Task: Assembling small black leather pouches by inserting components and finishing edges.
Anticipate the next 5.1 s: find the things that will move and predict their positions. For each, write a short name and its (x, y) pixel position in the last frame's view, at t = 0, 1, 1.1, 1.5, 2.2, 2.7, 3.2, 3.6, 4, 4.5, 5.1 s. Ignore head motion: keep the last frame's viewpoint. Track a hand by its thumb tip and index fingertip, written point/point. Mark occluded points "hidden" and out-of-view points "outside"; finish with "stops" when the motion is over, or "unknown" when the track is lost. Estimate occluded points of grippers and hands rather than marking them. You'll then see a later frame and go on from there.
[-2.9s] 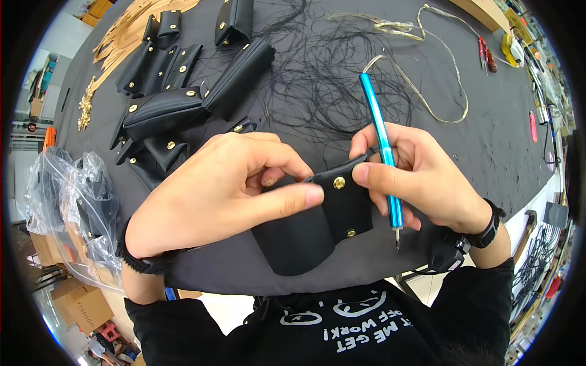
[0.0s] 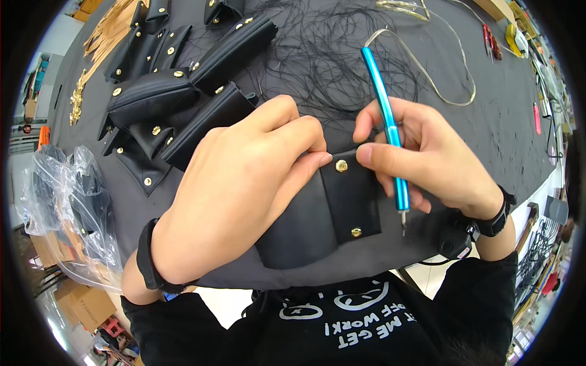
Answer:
blue thread burner pen: (388, 126) (398, 127) (394, 127) (389, 131) (440, 116) (444, 147) (407, 136) (423, 149) (421, 145) (439, 118) (521, 70)
black leather pouch with gold snaps: (316, 209) (318, 213) (316, 213) (316, 217) (292, 219) (380, 221) (348, 213) (370, 221) (367, 217) (364, 222) (337, 199)
left hand: (312, 161)/(311, 151) (308, 145)/(302, 146) (308, 144)/(303, 144) (314, 158)/(309, 138) (220, 208)/(226, 162) (339, 203)/(356, 171) (308, 177)/(312, 161) (325, 184)/(330, 170) (318, 177)/(323, 162) (335, 219)/(322, 182) (297, 178)/(283, 169)
right hand: (363, 154)/(362, 135) (403, 107)/(402, 91) (399, 108)/(399, 91) (393, 120)/(396, 99) (453, 75)/(413, 57) (456, 111)/(435, 109) (401, 128)/(395, 106) (416, 140)/(415, 119) (408, 130)/(411, 111) (444, 86)/(419, 80) (530, 55)/(513, 54)

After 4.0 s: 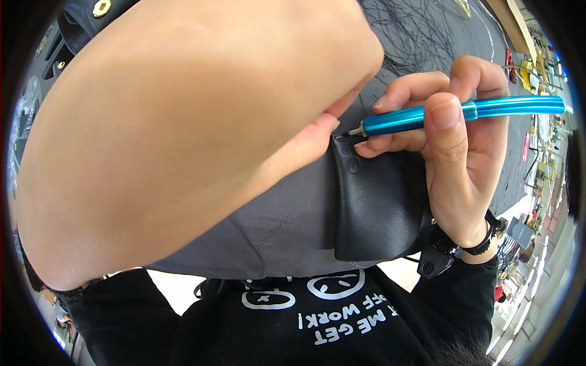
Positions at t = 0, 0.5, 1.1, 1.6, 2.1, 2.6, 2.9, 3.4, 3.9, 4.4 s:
blue thread burner pen: (456, 112) (485, 88) (554, 93) hidden (428, 53) (357, 42) (343, 59) (332, 62) (324, 64) (311, 64)
black leather pouch with gold snaps: (381, 199) (368, 200) (382, 113) (370, 141) (306, 140) (277, 129) (277, 136) (272, 140) (271, 140) (264, 141)
left hand: (295, 117)/(313, 89) (305, 189)/(298, 127) (266, 93)/(242, 57) (274, 175)/(293, 167) (194, 132)/(197, 82) (205, 117)/(207, 82) (159, 110)/(142, 103) (141, 180)/(105, 139) (145, 189)/(104, 144) (142, 192)/(101, 146)
right hand: (452, 84)/(448, 68) (502, 55)/(467, 37) unknown

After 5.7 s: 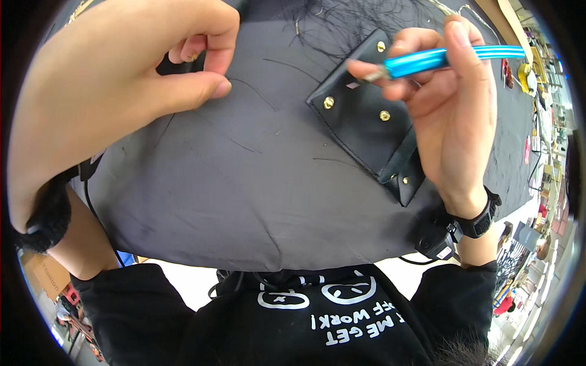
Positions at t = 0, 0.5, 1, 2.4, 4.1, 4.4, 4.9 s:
blue thread burner pen: (449, 57) (464, 104) (448, 117) (471, 108) (477, 75) (477, 77) (484, 75)
black leather pouch with gold snaps: (371, 119) (394, 114) (393, 149) (425, 136) (45, 228) stops
left hand: (194, 100)/(187, 75) (327, 179)/(372, 153) (322, 157)/(357, 121) (343, 141)/(368, 117) (63, 135)/(49, 128) (59, 133)/(48, 133) (22, 174)/(21, 168)
right hand: (467, 34)/(439, 32) (444, 83)/(440, 80) (430, 103)/(430, 96) (465, 70)/(453, 64) (469, 60)/(468, 63) (465, 62)/(467, 68) (466, 56)/(468, 63)

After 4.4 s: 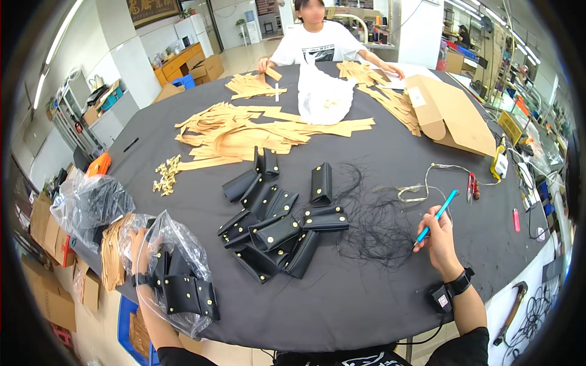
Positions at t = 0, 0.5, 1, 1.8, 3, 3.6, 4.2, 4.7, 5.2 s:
blue thread burner pen: (436, 217) (438, 214) (436, 215) hidden (441, 211) (455, 203) (457, 200) (425, 231) (401, 250)
black leather pouch with gold snaps: (301, 253) (301, 253) (301, 253) (297, 253) (330, 282) (338, 275) (362, 293) stops
left hand: (159, 240)/(145, 232) (114, 238)/(111, 233) (249, 278)/(245, 266) (301, 258)/(288, 247) (334, 301)/(319, 283) (339, 278)/(336, 270) (379, 281)/(394, 261) (356, 284)/(349, 262) (352, 287)/(339, 277)

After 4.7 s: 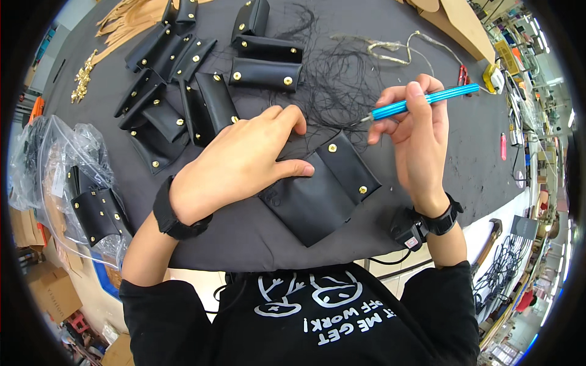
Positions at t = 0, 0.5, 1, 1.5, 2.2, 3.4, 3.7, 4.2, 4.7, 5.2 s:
blue thread burner pen: (421, 102) (381, 122) (379, 132) (371, 132) (370, 133) (410, 129) (360, 137) (346, 146) stops
black leather pouch with gold snaps: (318, 190) (313, 187) (313, 192) (307, 191) (311, 193) (338, 184) (329, 192) (317, 194) (321, 196) (319, 199)
left hand: (306, 170)/(295, 134) (299, 175)/(278, 157) (307, 180)/(291, 164) (303, 165)/(286, 156) (315, 145)/(300, 135) (288, 187)/(286, 161) (282, 178)/(275, 161) (268, 168)/(257, 162) stops
right hand: (417, 83)/(415, 88) (370, 113)/(371, 108) (378, 116)/(376, 115) (369, 115)/(368, 111) (365, 117)/(368, 112) (423, 103)/(398, 95) (352, 130)/(351, 120) (338, 142)/(340, 128) (334, 141)/(350, 132) (341, 142)/(345, 121)

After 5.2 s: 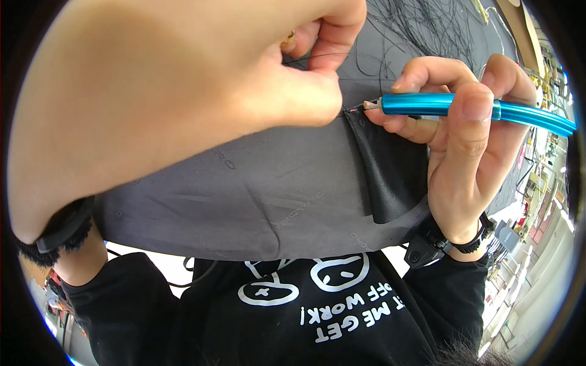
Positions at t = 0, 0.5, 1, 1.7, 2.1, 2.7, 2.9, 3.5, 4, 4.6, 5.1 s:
blue thread burner pen: (473, 108) (470, 111) (532, 108) (560, 129) (559, 122) (545, 125) (533, 127) (495, 80) (486, 78) (480, 77) (489, 80)
black leather pouch with gold snaps: (392, 165) (391, 168) (433, 162) (489, 180) (431, 168) (423, 183) (415, 173) (420, 154) (416, 150) (414, 151) (411, 148)
left hand: (305, 81)/(298, 68) (306, 81)/(303, 64) (330, 64)/(352, 29) (466, 167)/(488, 163) (365, 155)/(378, 172) (356, 86)/(421, 65) (353, 81)/(406, 81) (327, 27)/(331, 21) (307, 24)/(318, 26) (304, 30)/(311, 35) (304, 26)/(309, 18)
right hand: (489, 96)/(473, 60) (486, 96)/(472, 57) (544, 88)/(524, 67) unknown

